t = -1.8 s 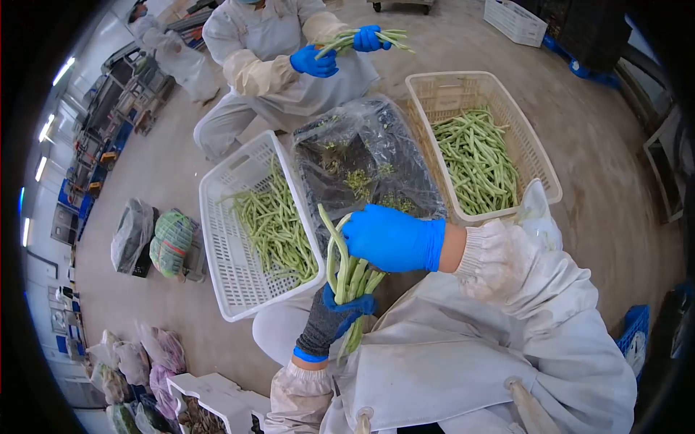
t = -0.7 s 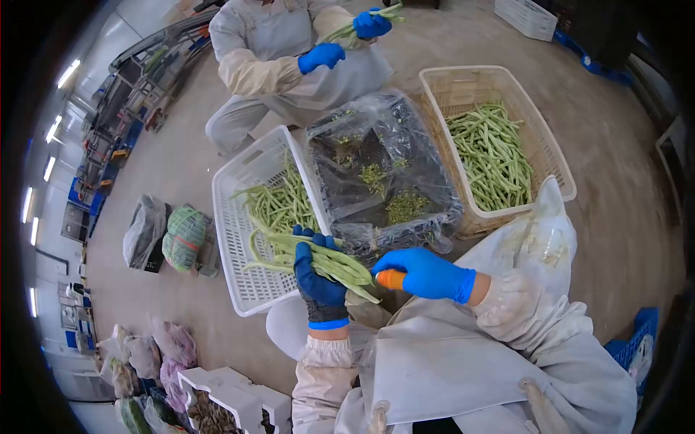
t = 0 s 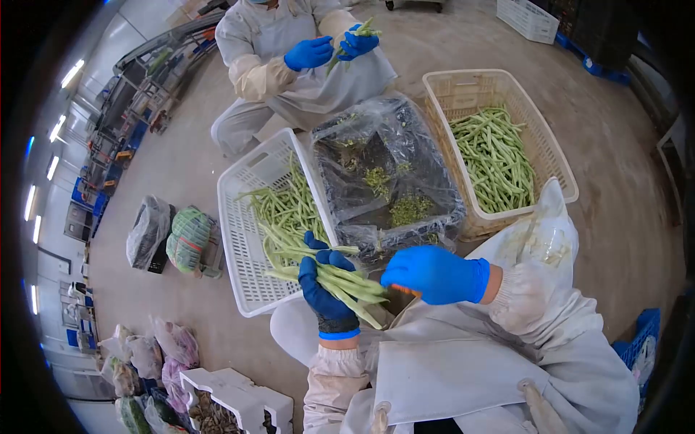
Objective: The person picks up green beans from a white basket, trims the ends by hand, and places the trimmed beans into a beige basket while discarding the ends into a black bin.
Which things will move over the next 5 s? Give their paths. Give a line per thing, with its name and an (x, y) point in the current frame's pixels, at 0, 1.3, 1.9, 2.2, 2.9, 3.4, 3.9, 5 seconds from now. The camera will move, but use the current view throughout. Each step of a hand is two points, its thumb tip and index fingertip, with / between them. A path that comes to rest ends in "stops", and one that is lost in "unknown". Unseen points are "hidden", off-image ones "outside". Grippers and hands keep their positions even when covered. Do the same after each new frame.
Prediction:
small orange-handled knife: (400, 289) (401, 226) (371, 285) (366, 291) (416, 201) (371, 290) (381, 283) (410, 233)
bunch of green beans: (325, 277) (326, 286) (324, 276) (323, 278) (341, 282) (338, 283) (327, 276) (329, 273)
left hand: (305, 262)/(310, 236) (307, 260)/(327, 229) (296, 256)/(302, 226) (296, 259)/(305, 228) (321, 267)/(326, 239) (318, 280)/(316, 241) (337, 281)/(324, 237) (305, 258)/(313, 229)
right hand: (400, 289)/(388, 282) (402, 229)/(391, 221) (367, 288)/(363, 280) (370, 291)/(367, 284) (410, 201)/(399, 176) (367, 289)/(364, 289) (373, 287)/(365, 287) (415, 219)/(403, 199)

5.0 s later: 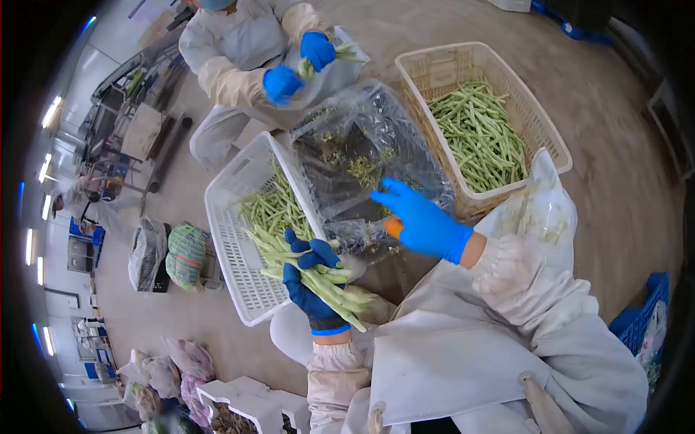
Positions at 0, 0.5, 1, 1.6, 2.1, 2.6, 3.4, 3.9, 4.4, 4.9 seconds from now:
small orange-handled knife: (392, 227) (383, 272) (381, 279) (432, 194) (364, 261) (394, 230) (342, 251) (375, 234) (418, 192) (450, 161)
bunch of green beans: (313, 278) (310, 269) (314, 271) (302, 258) (305, 253) (312, 252) (287, 246) (294, 242) (299, 245) (274, 245)
left hand: (287, 266)/(291, 236) (283, 257)/(288, 236) (286, 258)/(291, 238) (273, 247)/(275, 229) (275, 245)/(284, 230) (289, 241)/(296, 227) (299, 234)/(307, 223) (269, 238)/(277, 227) (278, 240)/(286, 231) (252, 243)/(258, 236)
right hand: (395, 211)/(380, 192) (379, 272)/(370, 261) (377, 278)/(369, 272) (429, 189)/(424, 176) (359, 263)/(348, 253) (391, 236)/(387, 232) (339, 253)/(338, 250) (372, 229)/(357, 205) (373, 240)/(357, 228) (437, 162)/(433, 158)

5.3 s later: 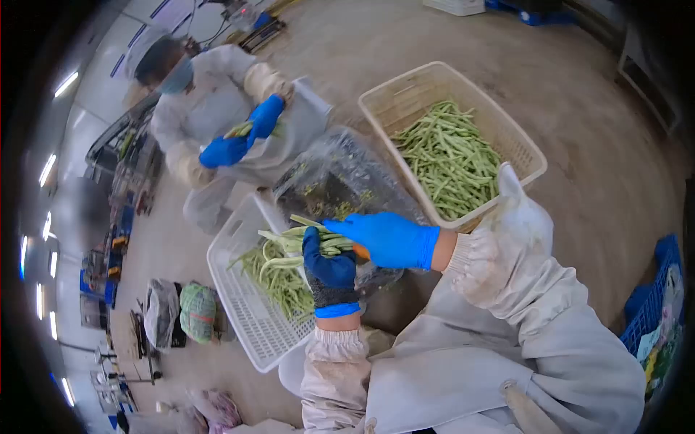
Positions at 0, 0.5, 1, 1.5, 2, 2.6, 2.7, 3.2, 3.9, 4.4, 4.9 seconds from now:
small orange-handled knife: (359, 251) (476, 157) (495, 143) (481, 147) (482, 150) (482, 150) (484, 149) (474, 156) (468, 168) (493, 130) (459, 177)
bunch of green beans: (307, 242) (443, 158) (448, 144) (441, 158) (453, 150) (451, 156) (451, 155) (454, 152) (453, 166) (453, 154) (430, 148)
left hand: (311, 233)/(319, 222) (439, 146)/(452, 149) (454, 156)/(455, 145) (438, 150)/(450, 146) (442, 148)/(460, 148) (440, 154)/(448, 153) (442, 155)/(449, 152) (455, 149)/(459, 146) (457, 168)/(457, 160) (446, 146)/(459, 145) (436, 138)/(436, 133)
right hand: (358, 251)/(335, 230) (475, 158)/(458, 147) (489, 141)/(476, 140) (480, 143)/(473, 125) (479, 150)/(468, 147) (479, 151)/(470, 150) (481, 148)/(472, 147) (473, 155)/(465, 144) (470, 169)/(469, 165) (488, 127)/(485, 125) (457, 177)/(452, 173)

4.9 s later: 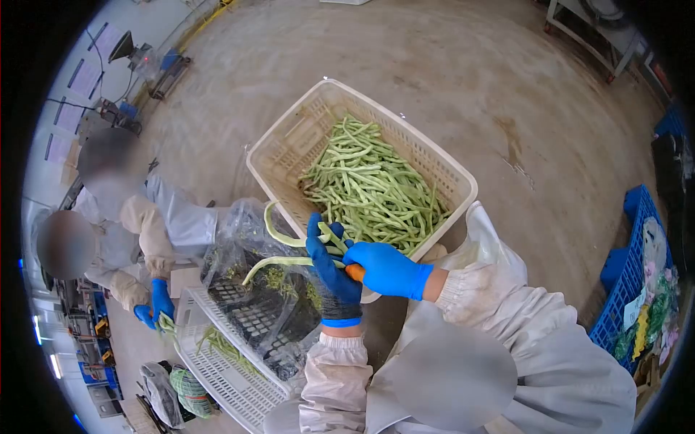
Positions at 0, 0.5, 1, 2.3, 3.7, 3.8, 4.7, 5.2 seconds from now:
small orange-handled knife: (354, 271) (354, 259) (342, 267) (421, 175) (308, 335) stops
bunch of green beans: (309, 250) (303, 258) (271, 278) (309, 255) hidden hidden hidden hidden
left hand: (310, 241)/(316, 218) (305, 249)/(312, 222) (251, 281)/(247, 252) (312, 251)/(327, 232) (288, 390)/(285, 380) (295, 387)/(291, 372) (270, 388)/(275, 386) (289, 392)/(293, 387)
right hand: (350, 274)/(345, 266) (353, 256)/(347, 250) (333, 279)/(327, 266) (414, 165)/(413, 156) (305, 333)/(300, 326) stops

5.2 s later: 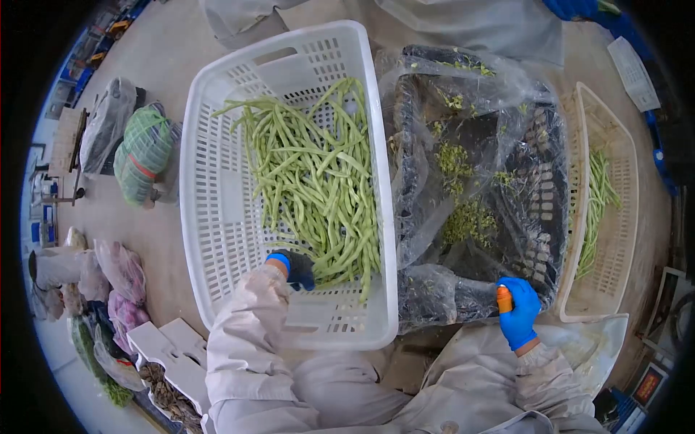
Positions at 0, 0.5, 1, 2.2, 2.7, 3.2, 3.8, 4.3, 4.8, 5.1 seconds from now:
small orange-handled knife: (504, 297) (504, 297) (504, 297) (579, 412) (565, 431) (575, 431) (609, 404) hidden hidden hidden
bunch of green beans: hidden (327, 254) (308, 251) outside outside outside outside outside outside outside
left hand: (308, 290)/(312, 283) (361, 266)/(332, 243) (317, 260)/(314, 250) outside/(565, 405) outside/(553, 430) outside outside outside outside outside
right hand: (504, 294)/(503, 284) (503, 294)/(502, 284) (502, 292)/(504, 285) (577, 426)/(565, 412) outside/(570, 423) outside/(572, 431) (624, 389)/(641, 386) (571, 403)/(569, 401) outside (579, 401)/(577, 404)

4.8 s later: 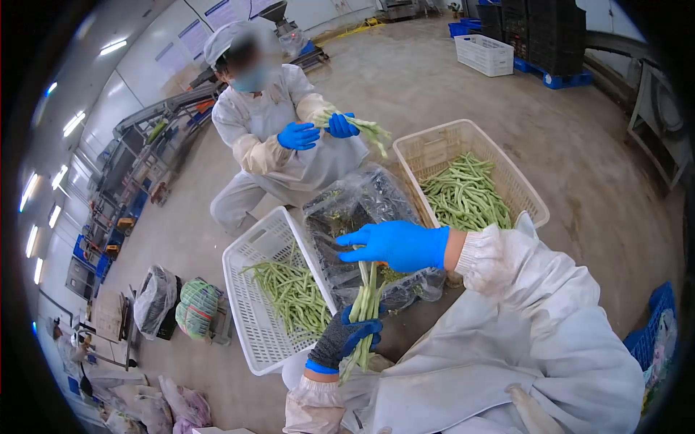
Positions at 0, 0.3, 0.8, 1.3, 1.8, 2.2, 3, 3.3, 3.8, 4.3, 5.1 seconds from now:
small orange-handled knife: hidden hidden (418, 197) (380, 287) (399, 249) (390, 264) (372, 294) stops
bunch of green beans: (364, 317) (363, 321) (360, 316) (362, 316) (362, 316) (361, 314) (337, 320) (338, 321) (337, 323) (327, 325) (331, 319)
left hand: (378, 325)/(380, 310) (377, 327)/(381, 313) (374, 321)/(371, 310) (374, 315)/(372, 307) (375, 316)/(367, 308) (370, 316)/(359, 299) (356, 315)/(350, 288) (356, 311)/(352, 285) (356, 308)/(349, 285) (358, 306)/(347, 279) (354, 310)/(341, 277)
right hand: (374, 260)/(346, 259) (390, 261)/(378, 260) (410, 205)/(404, 197) (382, 285)/(362, 279) (398, 234)/(385, 219) (382, 293)/(374, 291) (375, 293)/(368, 291) (374, 297)/(368, 298) (373, 299)/(362, 298) (369, 286)/(365, 288) (375, 297)/(368, 295)

